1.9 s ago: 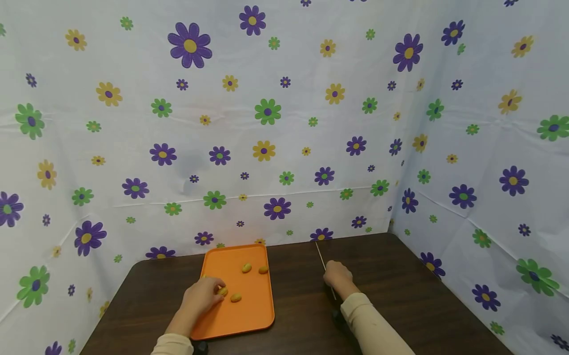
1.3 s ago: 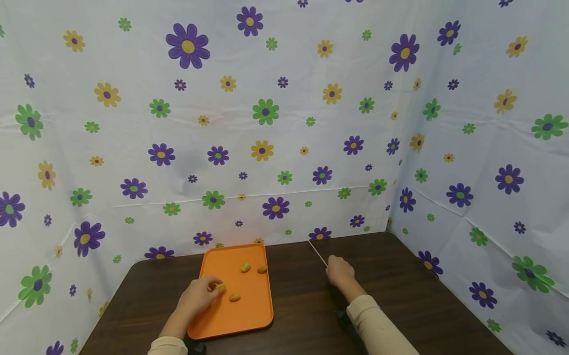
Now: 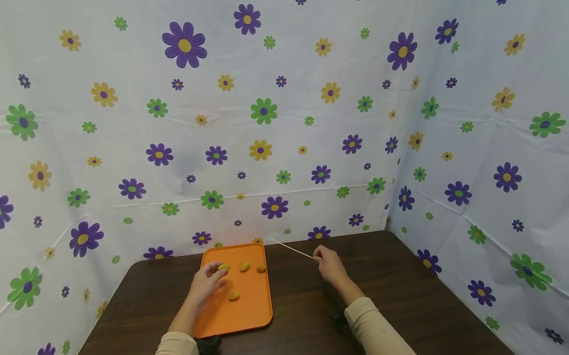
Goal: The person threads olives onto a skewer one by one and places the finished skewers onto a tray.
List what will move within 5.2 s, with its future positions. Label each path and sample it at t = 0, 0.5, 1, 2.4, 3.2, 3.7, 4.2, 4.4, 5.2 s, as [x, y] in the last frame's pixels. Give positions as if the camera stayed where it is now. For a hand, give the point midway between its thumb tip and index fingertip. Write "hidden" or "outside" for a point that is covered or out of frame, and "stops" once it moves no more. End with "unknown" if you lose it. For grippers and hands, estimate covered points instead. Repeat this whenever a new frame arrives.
wooden skewer: [296, 250] [284, 253] [272, 263] [265, 269] [262, 268] stops
right hand: [315, 261] [306, 263] [300, 267] [292, 275] [289, 276] [288, 275] [287, 275] [286, 277] [288, 281]

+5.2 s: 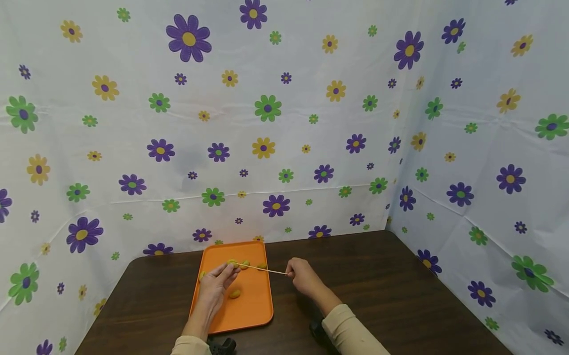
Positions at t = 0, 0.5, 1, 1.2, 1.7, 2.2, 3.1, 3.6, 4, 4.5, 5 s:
right hand: [290, 280] [288, 280] [285, 284] [284, 286] [281, 285] [284, 281] [283, 280] [278, 284] [279, 284] stops

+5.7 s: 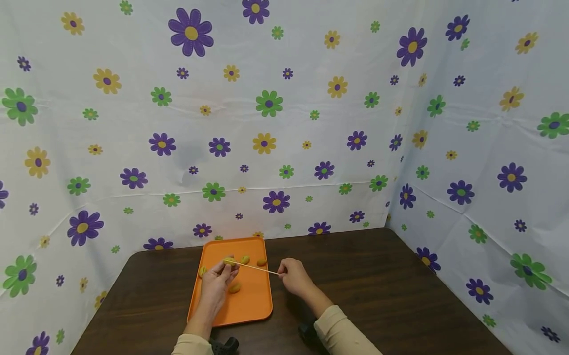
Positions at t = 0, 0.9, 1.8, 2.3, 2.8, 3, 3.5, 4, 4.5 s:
wooden skewer: [252, 267] [249, 261] [247, 259] [244, 260] [241, 261] [241, 260] [239, 260] [253, 252] [262, 253]
green olive: [229, 261] [230, 261] [237, 261] [241, 263] [246, 264] [248, 264] [250, 264] [264, 256] [273, 259]
left hand: [228, 262] [229, 262] [236, 262] [240, 265] [244, 266] [246, 266] [248, 266] [238, 277] [236, 289]
right hand: [278, 279] [274, 270] [277, 267] [273, 268] [269, 268] [268, 268] [268, 267] [280, 260] [290, 263]

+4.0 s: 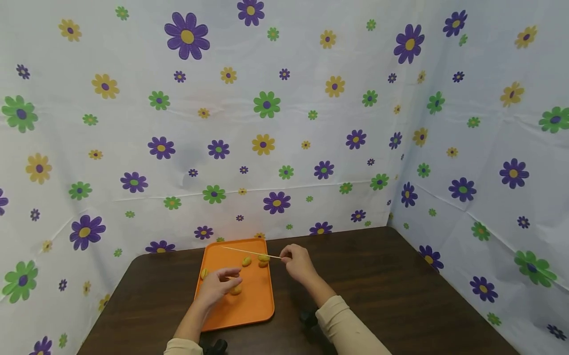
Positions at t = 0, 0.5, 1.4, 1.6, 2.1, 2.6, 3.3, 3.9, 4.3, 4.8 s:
wooden skewer: [253, 253] [263, 255] [263, 263] [261, 266] [259, 272] stops
green olive: [264, 257] [274, 260] [273, 268] [273, 270] [271, 276] [274, 276] [274, 272] [273, 270] [273, 272] [270, 274]
green olive: [236, 291] [236, 289] [233, 282] [230, 277] [225, 275] [226, 273] [227, 269] [227, 267] [228, 269] [231, 270]
left hand: [239, 279] [237, 290] [231, 281] [227, 278] [223, 275] [225, 276] [224, 271] [227, 269] [229, 271] [231, 273]
right hand: [280, 261] [291, 263] [289, 270] [289, 271] [289, 275] [291, 276] [292, 273] [290, 271] [290, 273] [287, 275]

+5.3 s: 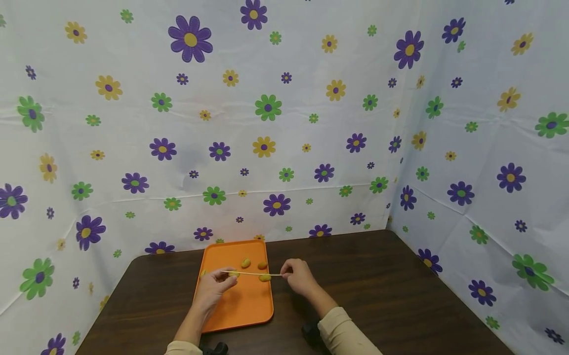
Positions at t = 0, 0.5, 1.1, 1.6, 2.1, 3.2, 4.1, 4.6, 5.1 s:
wooden skewer: [253, 274] [252, 273] [251, 272] [251, 271] [250, 272] [245, 271] [258, 262] stops
green olive: [265, 278] [264, 278] [264, 276] [264, 275] [262, 276] [257, 274] [269, 267] stops
green olive: [234, 274] [238, 275] [243, 274] [246, 273] [248, 275] [246, 274] [259, 265] stops
left hand: [234, 277] [237, 278] [243, 277] [246, 275] [248, 277] [246, 275] [201, 278] [200, 279] [205, 285]

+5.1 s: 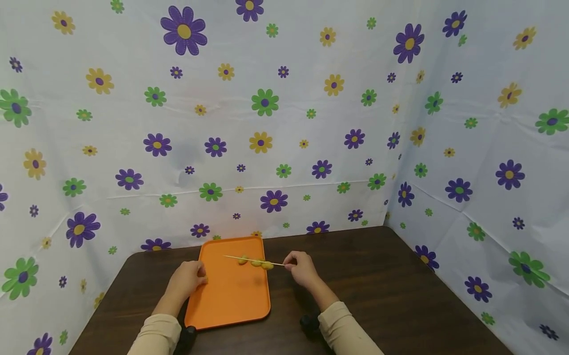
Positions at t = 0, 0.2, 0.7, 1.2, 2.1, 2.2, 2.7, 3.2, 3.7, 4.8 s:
green olive: [202, 276] [203, 277] [203, 282] [203, 283] [215, 265] [218, 264] [224, 265] [222, 264] [219, 264] [226, 266]
left hand: [201, 283] [203, 283] [203, 287] [202, 288] [213, 267] [216, 266] [222, 266] [219, 265] [217, 265] [223, 268]

